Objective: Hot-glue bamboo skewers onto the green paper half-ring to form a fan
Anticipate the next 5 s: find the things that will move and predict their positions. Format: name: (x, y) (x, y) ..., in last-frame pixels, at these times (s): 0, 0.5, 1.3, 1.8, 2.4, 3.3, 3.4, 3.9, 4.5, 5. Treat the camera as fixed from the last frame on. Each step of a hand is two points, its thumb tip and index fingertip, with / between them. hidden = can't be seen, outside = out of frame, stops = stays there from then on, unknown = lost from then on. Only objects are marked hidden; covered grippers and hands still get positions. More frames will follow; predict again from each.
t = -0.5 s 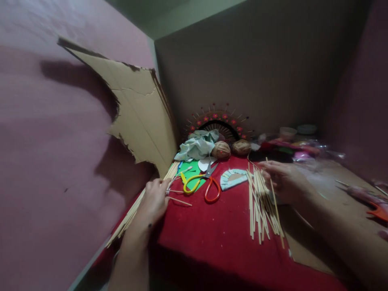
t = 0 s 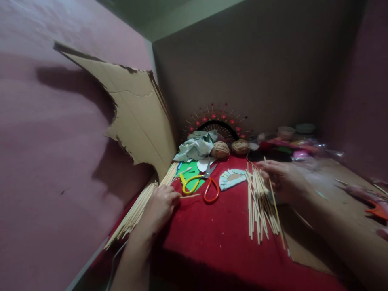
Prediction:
bamboo skewer: (274, 202) (275, 205) (272, 201) (255, 159) (251, 171) (238, 171) (239, 173) (237, 179) (240, 182) (240, 182)
bamboo skewer: hidden hidden (154, 180) (263, 140) (255, 160) (241, 155) (238, 155) (238, 155) (240, 160) (239, 162)
bamboo skewer: hidden hidden (151, 189) (268, 138) (230, 162) hidden hidden hidden hidden hidden
left hand: (179, 198)/(181, 204) (158, 190)/(159, 193) (144, 201)/(144, 207) (240, 180)/(238, 185) (227, 171)/(224, 176) (243, 195)/(240, 199) (241, 195)/(238, 198) (236, 197)/(237, 200) (238, 198)/(238, 203) (238, 199)/(239, 205)
right hand: (259, 167)/(257, 165) (260, 167)/(258, 166) (259, 164)/(258, 163) (258, 157)/(252, 150) (251, 154)/(248, 157) (235, 163)/(232, 164) (234, 166)/(231, 165) (235, 172)/(232, 173) (237, 169)/(230, 165) (237, 169)/(233, 173)

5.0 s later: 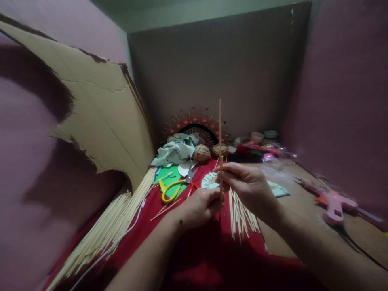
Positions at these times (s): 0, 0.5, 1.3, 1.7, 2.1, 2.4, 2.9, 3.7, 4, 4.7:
scissors with yellow and orange handles: (180, 186) (180, 186) (181, 184) (187, 169) (212, 178) (217, 182) (215, 186) (211, 190) (207, 192) (195, 183)
bamboo skewer: (221, 186) (235, 186) (244, 223) hidden hidden hidden hidden hidden hidden hidden
bamboo skewer: (221, 166) (237, 166) (238, 205) (248, 196) (254, 195) (250, 197) (247, 199) (251, 197) (249, 198) (235, 186)
left hand: (220, 204)/(221, 209) (204, 181)/(204, 179) (182, 178)/(181, 177) (189, 179)/(187, 180) (207, 190)/(218, 178) (207, 188)/(222, 175) (210, 195)/(226, 178) (210, 207)/(211, 205) (201, 206)/(207, 206) (195, 191)/(197, 193)
right hand: (219, 173)/(215, 177) (230, 164)/(231, 170) (227, 182)/(229, 188) (237, 178)/(235, 182) (243, 175)/(239, 180) (244, 187)/(239, 192) (244, 194)/(237, 198) (244, 191)/(242, 198) (241, 189)/(236, 195) (230, 173)/(229, 177)

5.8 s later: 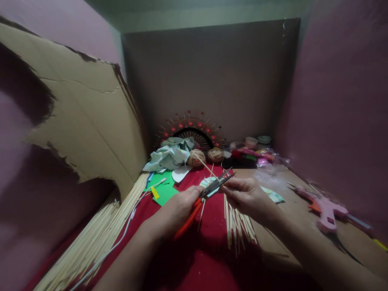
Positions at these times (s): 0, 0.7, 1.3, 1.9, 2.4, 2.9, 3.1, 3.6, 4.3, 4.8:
scissors with yellow and orange handles: (201, 200) (203, 201) (206, 204) (199, 196) (177, 196) stops
bamboo skewer: (227, 192) (232, 186) (235, 195) (253, 195) (255, 222) (253, 230) (248, 234) (264, 233) (235, 207) (232, 192)
bamboo skewer: (203, 210) (203, 210) (203, 210) (203, 210) (203, 210) (203, 210) (203, 210) (203, 210) (210, 195) (220, 174)
left hand: (203, 202)/(211, 197) (202, 212)/(210, 204) (206, 216)/(217, 201) (198, 200)/(205, 189) (203, 187)/(204, 172) (210, 194)/(208, 192) (211, 194)/(208, 198) (203, 209)/(207, 211) (205, 208)/(205, 207) (211, 200)/(216, 194)
right hand: (219, 187)/(221, 198) (223, 184)/(226, 194) (230, 191)/(229, 199) (235, 173)/(234, 177) (222, 195)/(218, 202) (217, 200)/(215, 207) (217, 196)/(215, 205) (231, 180)/(230, 184) (242, 169)/(242, 171) (237, 173)/(237, 168)

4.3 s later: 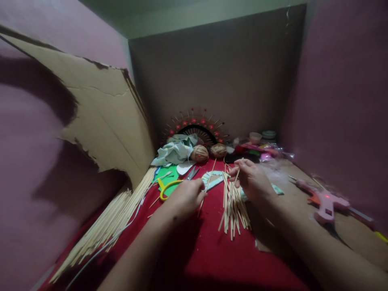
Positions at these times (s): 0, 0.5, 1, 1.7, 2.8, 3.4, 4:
bamboo skewer: (230, 196) (227, 182) (223, 177) (218, 181) (219, 182) (218, 183) (232, 202)
bamboo skewer: (207, 184) (217, 166) (233, 159) (219, 161) (223, 161) (221, 162) (228, 197)
left hand: (204, 197)/(204, 196) (209, 190)/(214, 185) (219, 197)/(221, 204) (216, 201)/(215, 208) (215, 208)/(218, 213) (216, 207)/(218, 212) (187, 192)/(182, 185)
right hand: (237, 162)/(238, 164) (231, 165)/(233, 160) (221, 180)/(216, 177) (214, 183)/(209, 180) (215, 165)/(214, 165) (214, 168)/(214, 174) (217, 174)/(223, 178)

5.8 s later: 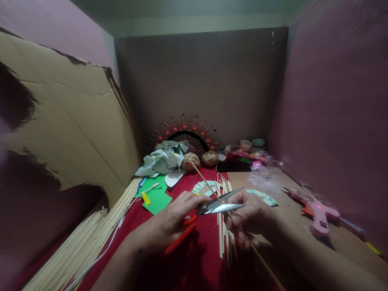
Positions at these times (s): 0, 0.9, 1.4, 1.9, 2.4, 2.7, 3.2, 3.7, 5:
scissors with yellow and orange handles: (195, 215) (194, 212) (192, 206) (187, 202) (187, 204) (193, 208) (198, 214) (199, 212) (203, 215)
bamboo skewer: (249, 241) (249, 237) (243, 225) (239, 219) (227, 216) (221, 214) stops
bamboo skewer: (232, 220) (234, 215) (226, 204) (227, 202) (221, 198) (225, 197) (230, 202) (231, 201) (234, 206)
left hand: (197, 224)/(213, 201) (193, 230)/(196, 225) (191, 218)/(194, 217) (188, 214)/(194, 213) (187, 220)/(192, 212) (195, 224)/(199, 212) (199, 226)/(211, 210) (203, 226)/(213, 204) (204, 227)/(214, 211)
right hand: (233, 220)/(229, 226) (224, 206)/(223, 211) (214, 193)/(222, 201) (218, 184)/(221, 188) (209, 191)/(208, 197) (213, 192)/(217, 205) (222, 202)/(222, 211) (220, 197)/(220, 205) (227, 203)/(228, 212)

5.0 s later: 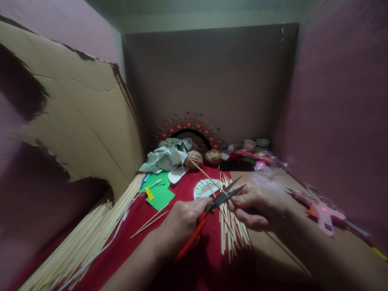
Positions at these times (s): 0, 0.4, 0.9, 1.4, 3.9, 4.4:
scissors with yellow and orange handles: (206, 212) (205, 210) (178, 187) (171, 201) stops
bamboo skewer: (236, 204) (236, 204) (239, 198) (238, 218) (226, 212) (226, 212)
left hand: (205, 224)/(216, 209) (202, 226)/(209, 214) (182, 193)/(180, 190) (208, 195)/(212, 180) unknown
right hand: (230, 200)/(230, 209) (222, 193)/(224, 200) (227, 187)/(227, 189) (219, 201)/(217, 206) (233, 187)/(228, 191) (233, 187)/(227, 190)

